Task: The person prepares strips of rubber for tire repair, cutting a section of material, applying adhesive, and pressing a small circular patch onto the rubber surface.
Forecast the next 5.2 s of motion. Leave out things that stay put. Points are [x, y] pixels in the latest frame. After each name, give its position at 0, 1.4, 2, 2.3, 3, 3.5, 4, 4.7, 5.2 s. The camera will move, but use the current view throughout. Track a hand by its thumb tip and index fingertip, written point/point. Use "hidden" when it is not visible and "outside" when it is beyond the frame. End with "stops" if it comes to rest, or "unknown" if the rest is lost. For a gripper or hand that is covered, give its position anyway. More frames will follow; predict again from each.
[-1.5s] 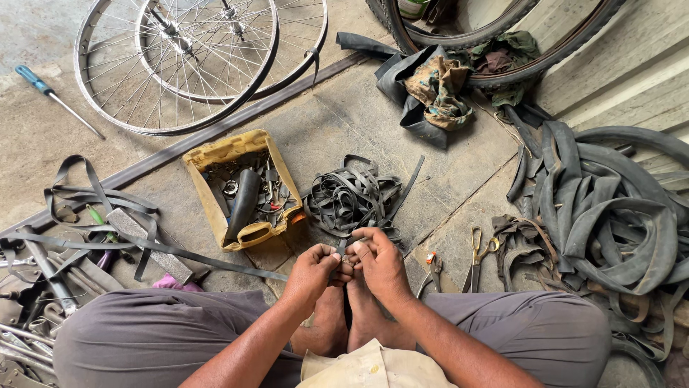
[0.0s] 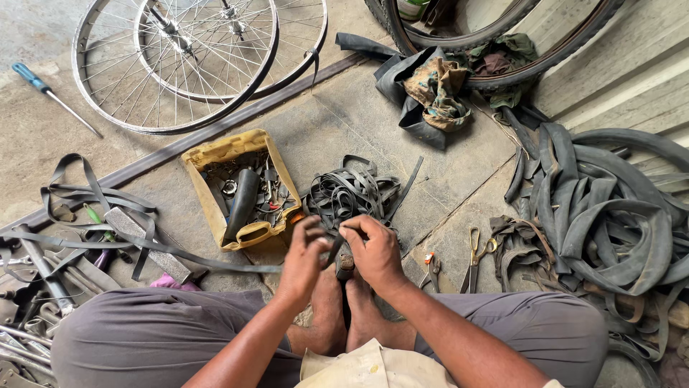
long black rubber strip: [215, 264] [214, 258] [215, 259] [215, 258] [215, 260] [203, 253] [202, 254] [212, 254] [212, 254]
sandpaper-wrapped wooden block: [346, 266] [346, 266] [346, 266] [346, 266] [348, 262] [377, 260] [386, 259] [369, 249] [361, 250]
left hand: [322, 241]/[318, 219] [333, 249]/[338, 257] [334, 251]/[339, 260] [334, 250]/[337, 261] [312, 235]/[314, 240] [286, 225]/[291, 224] [270, 224]/[275, 224] [330, 243]/[337, 221] [331, 239]/[334, 237]
right hand: [343, 232]/[345, 229] [330, 241]/[334, 241] [344, 224]/[340, 241] [333, 240]/[335, 243] [345, 263]/[351, 246] [402, 258]/[386, 243] [399, 271]/[389, 258] [380, 239]/[363, 250] [357, 245]/[370, 214]

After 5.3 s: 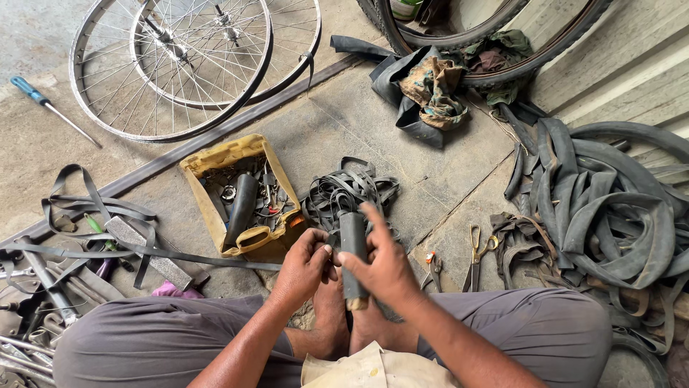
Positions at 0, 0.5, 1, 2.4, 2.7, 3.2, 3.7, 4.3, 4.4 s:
sandpaper-wrapped wooden block: [354, 259] [367, 221] [371, 220] [371, 224] [354, 282] [354, 273] [356, 258] [366, 235] [378, 222]
left hand: [329, 246]/[330, 243] [341, 258]/[347, 250] [343, 262]/[346, 256] [350, 267]/[358, 259] [343, 264]/[353, 253] [343, 263]/[348, 257] [346, 262]/[348, 260] [348, 265]/[351, 262] [344, 261]/[350, 256]
right hand: [344, 259]/[364, 211] [364, 206]/[385, 176] [367, 201]/[393, 172] [368, 210]/[386, 183] [351, 260]/[363, 220] [350, 259]/[361, 223] [353, 250]/[366, 214] [362, 219]/[380, 189] [373, 208]/[397, 177]

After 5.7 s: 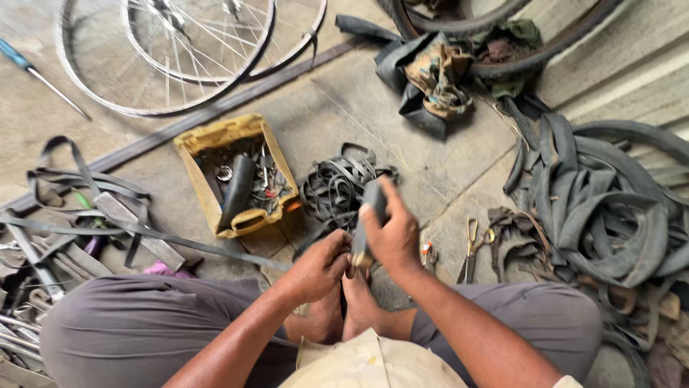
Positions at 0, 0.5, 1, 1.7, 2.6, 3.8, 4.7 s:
sandpaper-wrapped wooden block: [368, 223] [372, 216] [382, 212] [372, 236] [378, 238] [361, 243] [361, 256]
left hand: [347, 258]/[350, 252] [350, 255]/[356, 248] [352, 261]/[361, 252] [343, 247]/[349, 223] [337, 240]/[342, 236] [347, 250]/[348, 248] [348, 252]/[356, 245]
right hand: [364, 207]/[383, 178] [370, 195]/[390, 166] [380, 197]/[401, 168] [357, 230]/[363, 207] [371, 227]/[396, 190] [359, 235]/[374, 203] [359, 242]/[372, 208]

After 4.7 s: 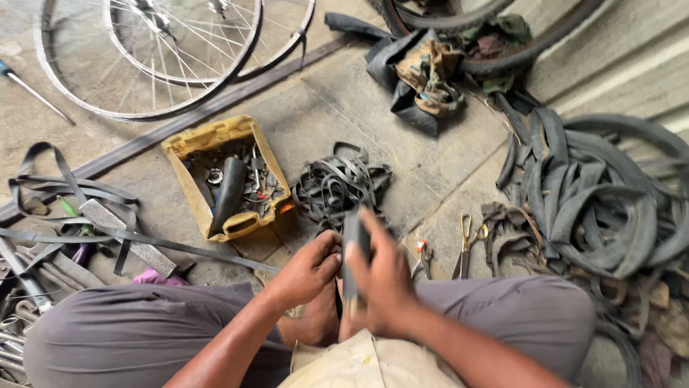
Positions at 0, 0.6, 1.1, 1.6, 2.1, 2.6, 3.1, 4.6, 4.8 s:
long black rubber strip: [205, 254] [206, 254] [209, 252] [203, 256] [201, 256] [188, 253] [191, 252] [198, 246] [200, 245]
sandpaper-wrapped wooden block: [354, 262] [373, 219] [371, 222] [378, 220] [373, 238] [373, 232] [336, 265] stops
left hand: [341, 258]/[349, 251] [348, 262]/[355, 257] [346, 256]/[348, 256] [341, 254]/[344, 248] [340, 256]/[347, 249] [287, 220]/[290, 215] [301, 239]/[302, 237] [313, 251]/[316, 254] [316, 252]/[318, 256]
right hand: [353, 248]/[365, 214] [372, 198]/[392, 173] [369, 208]/[388, 178] [378, 205]/[401, 176] [375, 220]/[391, 191] [374, 225]/[375, 202] [341, 263]/[342, 247] [426, 253]/[433, 241] [416, 255]/[422, 240]

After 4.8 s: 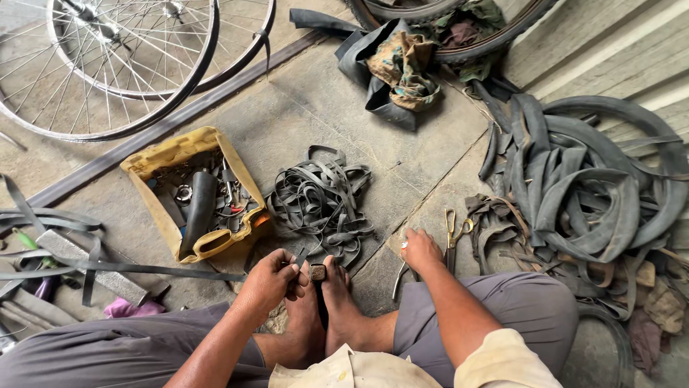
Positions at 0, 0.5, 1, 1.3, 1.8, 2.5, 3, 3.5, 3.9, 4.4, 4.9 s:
long black rubber strip: [172, 272] [164, 275] [169, 273] [166, 273] [164, 274] [161, 280] [163, 282] [180, 284] stops
small orange adhesive tube: [405, 245] [318, 248] [314, 254] [313, 254] [311, 248] [307, 244] [321, 240] [324, 264] [318, 269] stops
metal pliers: [403, 274] [403, 274] [403, 274] [403, 274] [391, 247] [317, 275] [337, 268] [340, 288] [334, 286] stops
left hand: [297, 265]/[299, 269] [302, 255]/[305, 256] [306, 259]/[308, 261] [302, 257]/[305, 257] [302, 254]/[305, 253] [299, 253]/[301, 250] [302, 262]/[304, 262] [317, 279]/[313, 279] stops
right hand: [405, 252]/[409, 237] [332, 256]/[316, 244] [313, 261]/[302, 247] [383, 233]/[389, 218] [387, 249]/[397, 244] [339, 278]/[330, 249] [350, 267]/[355, 263] [357, 285]/[362, 273] [352, 287]/[357, 273] [355, 285]/[358, 270] [357, 283]/[358, 270]

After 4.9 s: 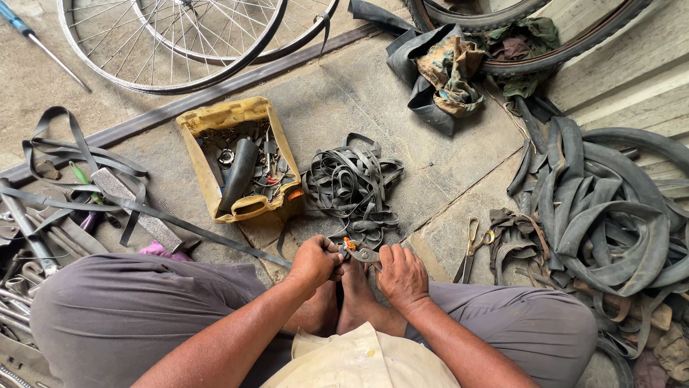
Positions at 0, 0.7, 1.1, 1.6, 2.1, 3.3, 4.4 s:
small orange adhesive tube: [350, 244] [353, 241] [366, 234] [420, 241] [449, 250] stops
metal pliers: [370, 257] [372, 254] [382, 247] [420, 266] [428, 263] stops
right hand: [382, 266]/[385, 253] [385, 262]/[388, 250] [393, 259]/[399, 245] [415, 261]/[427, 266] [367, 268]/[350, 245] stops

